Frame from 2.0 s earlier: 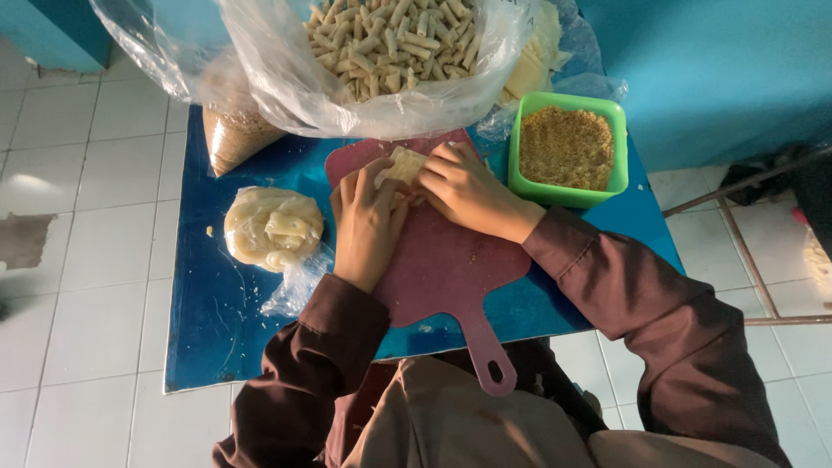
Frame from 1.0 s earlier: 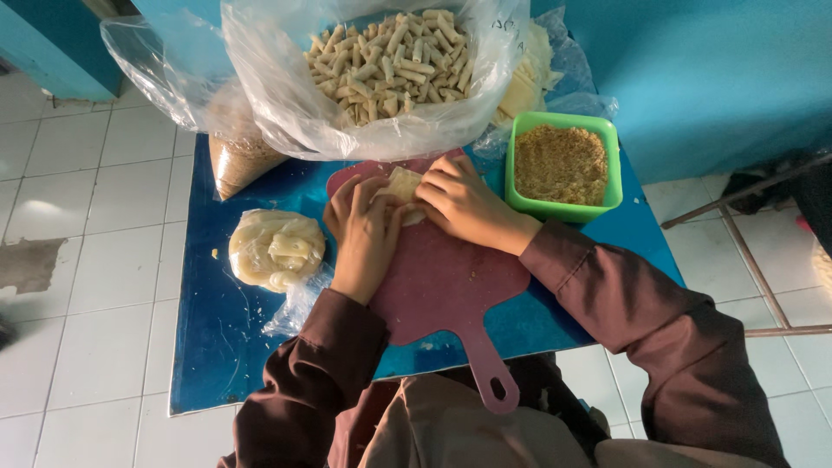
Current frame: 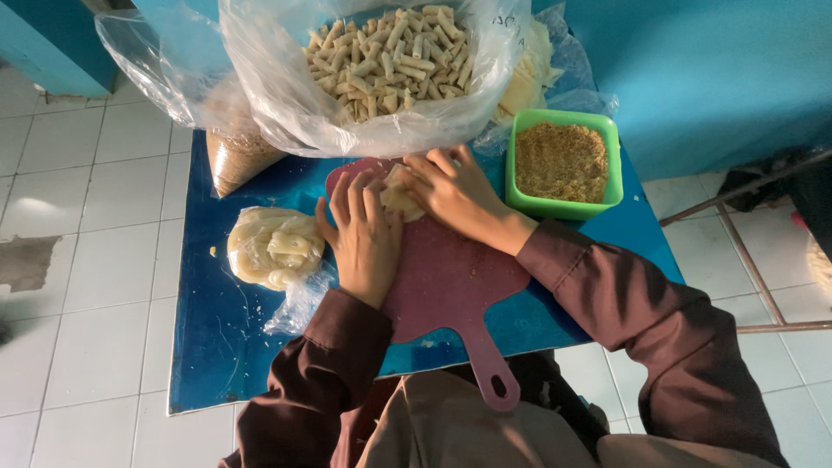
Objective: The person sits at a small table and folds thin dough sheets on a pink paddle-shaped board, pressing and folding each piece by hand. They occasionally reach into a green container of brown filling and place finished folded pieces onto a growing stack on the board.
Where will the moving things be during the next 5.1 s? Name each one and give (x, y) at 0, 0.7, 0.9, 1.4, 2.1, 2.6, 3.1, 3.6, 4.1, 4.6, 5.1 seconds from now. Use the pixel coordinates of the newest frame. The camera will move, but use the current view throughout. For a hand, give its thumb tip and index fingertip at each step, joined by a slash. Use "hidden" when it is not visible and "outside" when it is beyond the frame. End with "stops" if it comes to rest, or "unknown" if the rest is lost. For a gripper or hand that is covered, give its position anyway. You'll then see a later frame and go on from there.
left hand: (396, 215)/(381, 185) (403, 209)/(381, 199) (403, 217)/(381, 209) (391, 210)/(389, 206) (386, 218)/(385, 205) (387, 219)/(369, 190) (392, 211)/(378, 177) (406, 214)/(400, 193) (407, 215)/(395, 194) (404, 216)/(393, 203) (397, 229)/(396, 213)
right hand: (412, 194)/(405, 173) (467, 81)/(475, 52) (543, 133)/(534, 131) (541, 188)/(536, 177) (530, 152)/(531, 146) (409, 219)/(408, 209) (404, 213)/(404, 199) (435, 206)/(441, 195) (419, 209)/(416, 193) (421, 221)/(410, 211) (421, 239)/(414, 210)

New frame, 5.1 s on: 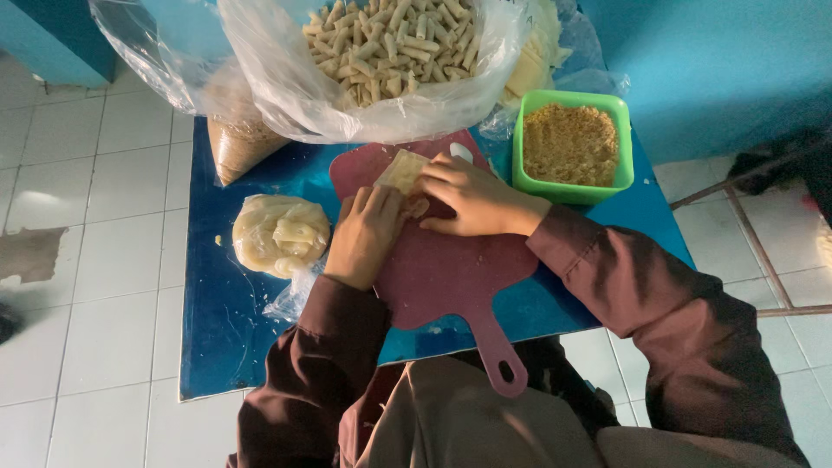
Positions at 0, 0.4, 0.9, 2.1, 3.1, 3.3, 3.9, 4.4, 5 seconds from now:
left hand: (402, 216)/(400, 199) (405, 209)/(392, 202) (401, 213)/(404, 202) (393, 195)/(384, 186) (391, 192)/(388, 187) (389, 195)/(391, 185) (388, 197)/(385, 187) (395, 186)/(381, 181) (390, 183)/(384, 176)
right hand: (426, 226)/(419, 197) (418, 199)/(413, 191) (422, 206)/(418, 194) (419, 200)/(409, 184) (419, 185)/(407, 171) (423, 187)/(413, 181) (412, 167)/(411, 157) (521, 103)/(532, 105) (564, 163)/(559, 158)

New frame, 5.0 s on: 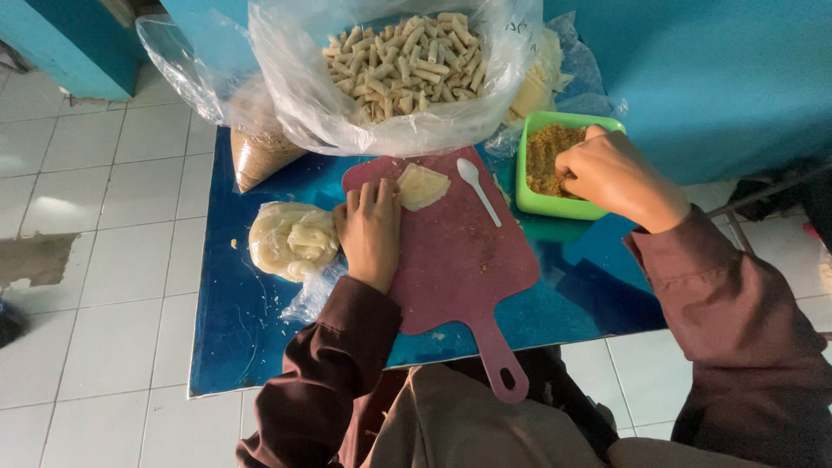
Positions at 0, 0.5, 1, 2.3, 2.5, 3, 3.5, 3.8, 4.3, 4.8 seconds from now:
left hand: (397, 196)/(392, 190) (399, 194)/(389, 195) (398, 196)/(390, 189) (405, 193)/(401, 181) (406, 191)/(400, 179) (413, 194)/(406, 183) (417, 198)/(415, 182) (418, 202)/(415, 174) (394, 201)/(392, 196) (381, 204)/(384, 182)
right hand: (566, 182)/(561, 177) (565, 157)/(565, 152) (427, 187)/(429, 183) (426, 187)/(422, 180) (424, 190)/(430, 181) (450, 178)/(446, 172) (440, 183)/(447, 174) (424, 185)/(426, 176) (438, 195)/(425, 193) (435, 195)/(422, 193)

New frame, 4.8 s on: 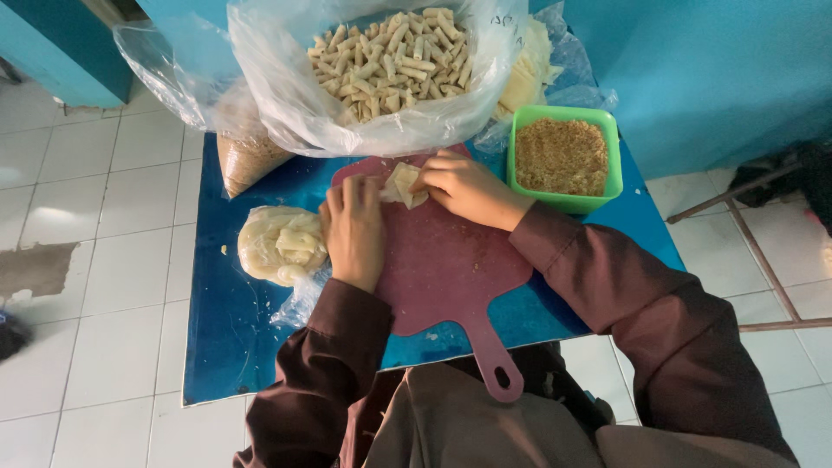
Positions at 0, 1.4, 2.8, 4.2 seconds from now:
left hand: (374, 204)/(376, 182) (403, 197)/(395, 188) (397, 197)/(394, 184) (396, 187)/(393, 179)
right hand: (429, 193)/(416, 191) (416, 190)/(412, 185) (416, 197)/(415, 182) (416, 182)/(414, 176)

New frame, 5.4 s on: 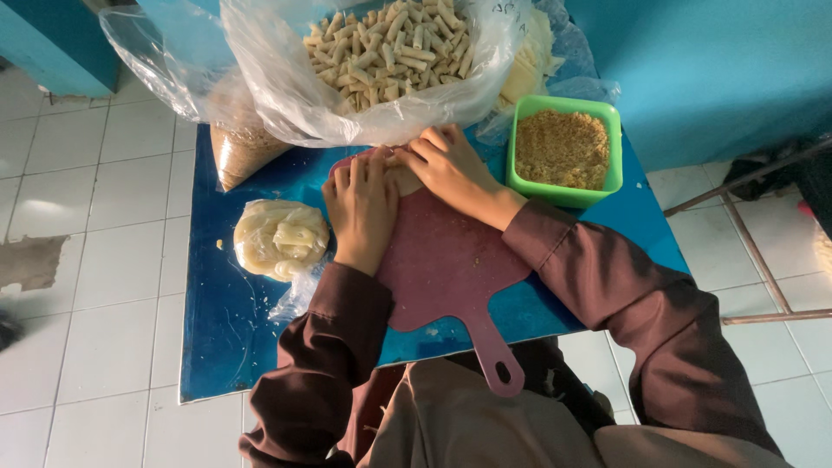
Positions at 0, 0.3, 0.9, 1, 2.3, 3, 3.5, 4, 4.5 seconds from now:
thin pale dough sheet: (394, 160) (401, 157) (438, 183) (427, 138) hidden hidden hidden hidden hidden
left hand: (390, 179)/(383, 149) (396, 180)/(370, 158) (399, 180)/(377, 161) (398, 180)/(379, 163) (393, 190)/(374, 185) (388, 174)/(373, 165) (396, 174)/(384, 166) (401, 176)/(396, 171) (409, 182)/(405, 170)
right hand: (415, 168)/(404, 153) (418, 157)/(412, 149) (441, 170)/(441, 161) (440, 130)/(439, 124) (552, 136)/(552, 130) (410, 181)/(407, 175) (409, 173)/(414, 162) (430, 169)/(440, 160) (419, 165)/(426, 158)

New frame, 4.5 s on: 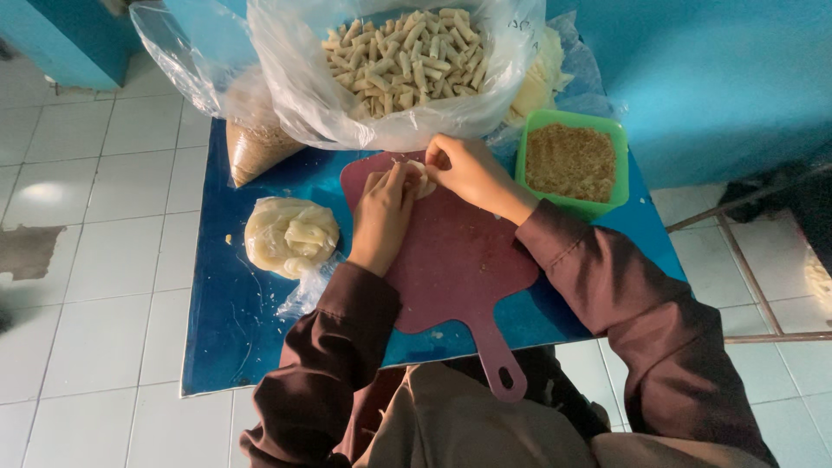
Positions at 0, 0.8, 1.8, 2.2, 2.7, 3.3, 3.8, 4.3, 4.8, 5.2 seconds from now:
thin pale dough sheet: (419, 178) (414, 178) (410, 172) (409, 170) (407, 167) (406, 164) (403, 163) (404, 157) (393, 148) (397, 146)
left hand: (415, 187)/(412, 176) (408, 190)/(397, 165) (402, 183)/(399, 174) (405, 183)/(403, 180) (403, 180)/(400, 162) (402, 180)/(400, 165) (395, 174)/(393, 160) (400, 178)/(398, 154) (370, 179)/(372, 147) (374, 180)/(371, 146)
right hand: (425, 171)/(432, 164) (429, 185)/(422, 178) (419, 176)/(417, 169) (426, 181)/(421, 173) (424, 178)/(418, 171) (422, 175)/(412, 163) (419, 172)/(413, 163) (425, 177)/(411, 161) (413, 160)/(405, 147) (421, 171)/(419, 159)

